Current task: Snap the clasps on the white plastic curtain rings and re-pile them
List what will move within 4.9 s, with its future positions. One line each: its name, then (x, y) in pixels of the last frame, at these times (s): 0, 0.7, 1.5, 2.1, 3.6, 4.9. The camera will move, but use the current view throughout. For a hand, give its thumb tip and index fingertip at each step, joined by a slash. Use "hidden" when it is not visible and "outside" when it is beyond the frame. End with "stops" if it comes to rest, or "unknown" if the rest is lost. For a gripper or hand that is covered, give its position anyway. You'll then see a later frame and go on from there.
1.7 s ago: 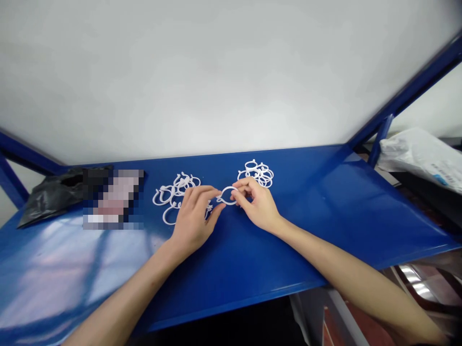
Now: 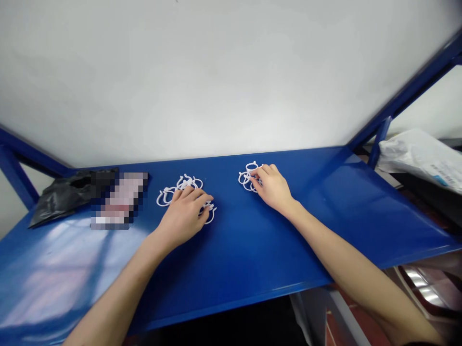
white plastic curtain ring: (254, 180) (240, 191) stops
white plastic curtain ring: hidden (213, 212) (225, 198) (230, 203) (251, 169) hidden
white plastic curtain ring: hidden (209, 209) (221, 205) (213, 192) (214, 195) (231, 204)
left hand: (209, 204)/(212, 200) (217, 200)/(215, 196) (224, 208)/(222, 194) (213, 197)/(212, 186) (210, 203)/(210, 198) (218, 199)/(219, 197)
right hand: (254, 177)/(252, 176) (221, 220)/(219, 206) (228, 200)/(228, 197) (233, 196)/(229, 195) (251, 165)/(249, 164) (236, 202)/(236, 196)

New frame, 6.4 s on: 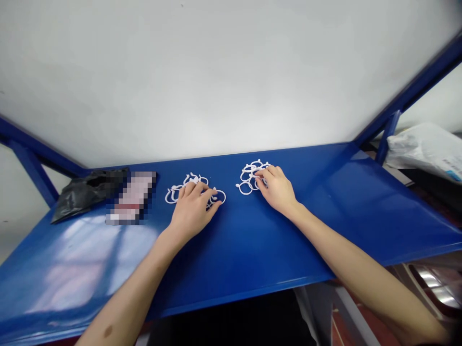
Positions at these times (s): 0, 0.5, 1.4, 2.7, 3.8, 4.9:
white plastic curtain ring: (218, 197) (225, 198) (232, 209) (257, 181) hidden hidden
white plastic curtain ring: hidden hidden (204, 198) (213, 194) (232, 209) (250, 179)
left hand: (218, 200)/(217, 193) (221, 197)/(224, 196) (226, 206)/(229, 212) (213, 191)/(212, 192) (226, 205)/(230, 210) (204, 201)/(207, 198)
right hand: (258, 178)/(255, 175) (240, 198)/(238, 192) (238, 212)/(232, 215) (253, 177)/(248, 171) (238, 210)/(234, 212) (246, 181)/(244, 174)

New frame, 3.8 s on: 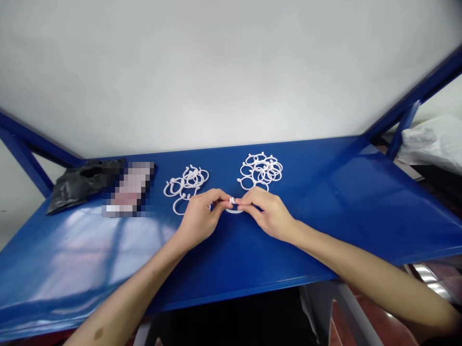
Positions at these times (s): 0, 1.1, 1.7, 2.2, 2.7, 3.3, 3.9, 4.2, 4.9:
white plastic curtain ring: (234, 205) (254, 173) hidden hidden hidden hidden hidden hidden hidden
white plastic curtain ring: hidden (202, 204) (231, 199) (232, 204) (235, 202) (275, 165) hidden hidden hidden
white plastic curtain ring: hidden hidden hidden hidden hidden hidden (215, 190) (224, 196) (230, 198)
left hand: (228, 200)/(232, 205) (204, 194)/(207, 191) (229, 193)/(226, 187) (230, 197)/(229, 201) (230, 197)/(230, 198) (199, 185)/(200, 177) (212, 188)/(216, 179) (223, 195)/(223, 186) (221, 191)/(222, 184)
right hand: (240, 205)/(236, 208) (249, 175)/(246, 168) (239, 200)/(235, 192) (238, 205)/(233, 206) (239, 202)/(232, 202) (271, 158)/(271, 154) (244, 190)/(237, 184) (236, 203)/(233, 191) (232, 205)/(232, 206)

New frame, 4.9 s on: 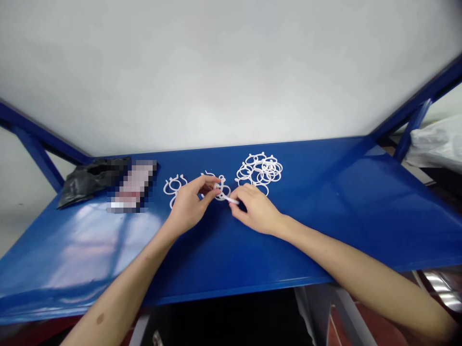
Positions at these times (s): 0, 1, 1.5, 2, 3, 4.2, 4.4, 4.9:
white plastic curtain ring: (228, 198) (233, 192) (233, 204) (254, 179) hidden hidden hidden hidden
white plastic curtain ring: hidden hidden (215, 190) (216, 189) (233, 190) (234, 205) (238, 189) (245, 182)
left hand: (219, 190)/(220, 183) (224, 192)/(226, 192) (226, 196)/(227, 205) (220, 193)/(218, 187) (235, 210)/(239, 203) (229, 203)/(233, 209) (224, 193)/(225, 187) (204, 184)/(204, 184)
right hand: (230, 204)/(230, 205) (241, 193)/(232, 185) (237, 203)/(233, 204) (249, 177)/(245, 176) (240, 189)/(240, 192) (236, 209)/(235, 212) (242, 188)/(238, 187) (252, 172)/(248, 167)

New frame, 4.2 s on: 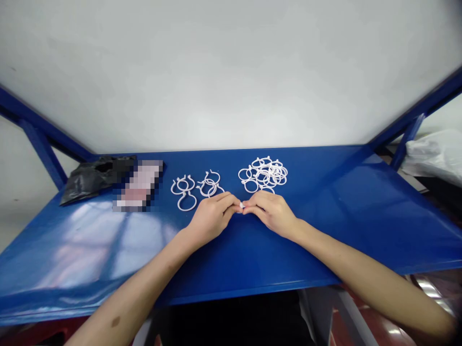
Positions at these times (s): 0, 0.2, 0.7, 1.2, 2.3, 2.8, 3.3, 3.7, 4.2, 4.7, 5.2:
white plastic curtain ring: (242, 207) (246, 191) (251, 184) hidden hidden hidden hidden hidden hidden hidden hidden
white plastic curtain ring: hidden hidden (217, 194) (217, 194) (236, 208) (240, 198) (241, 203) (238, 207) (260, 175) hidden hidden
white plastic curtain ring: hidden hidden hidden (209, 191) (230, 199) (210, 190) (209, 192) (208, 193) (216, 197) (224, 201) (234, 206)
left hand: (236, 204)/(240, 211) (232, 194)/(233, 189) (210, 185)/(210, 185) (208, 182)/(206, 183) (234, 192)/(230, 193) (222, 185)/(221, 180) (237, 198)/(238, 206) (229, 200)/(233, 206) (217, 197)/(214, 186) (229, 206)/(234, 195) (237, 198)/(233, 193)
right hand: (244, 211)/(243, 213) (250, 190)/(246, 189) (258, 174)/(255, 170) (245, 198)/(240, 193) (236, 205)/(240, 208) (246, 195)/(242, 188) (246, 198)/(238, 195) (243, 206)/(235, 204) (263, 172)/(257, 166) (261, 170)/(257, 163) (239, 206)/(238, 192)

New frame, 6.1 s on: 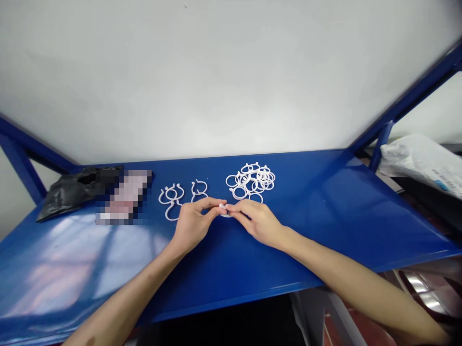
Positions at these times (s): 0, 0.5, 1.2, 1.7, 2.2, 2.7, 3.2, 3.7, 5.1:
white plastic curtain ring: (226, 210) (267, 171) (266, 193) hidden hidden hidden hidden hidden hidden
white plastic curtain ring: (199, 199) (199, 199) (201, 195) (223, 195) (229, 200) (227, 212) (248, 190) hidden hidden
white plastic curtain ring: (199, 187) (199, 187) (199, 187) (199, 187) (199, 187) (199, 187) (199, 187) (205, 190) (227, 211)
left hand: (225, 206)/(226, 206) (204, 198)/(201, 197) (205, 198)/(203, 201) (222, 205)/(225, 205) (226, 205)/(228, 199) (222, 207)/(225, 212) (220, 200)/(223, 193) (206, 195)/(206, 198) (222, 208)/(225, 215)
right hand: (232, 214)/(224, 212) (270, 165)/(269, 161) (263, 185)/(259, 188) (237, 200)/(235, 192) (235, 203)/(235, 196) (232, 214)/(229, 217) (248, 192)/(240, 192) (256, 187)/(253, 190) (234, 216)/(223, 210)

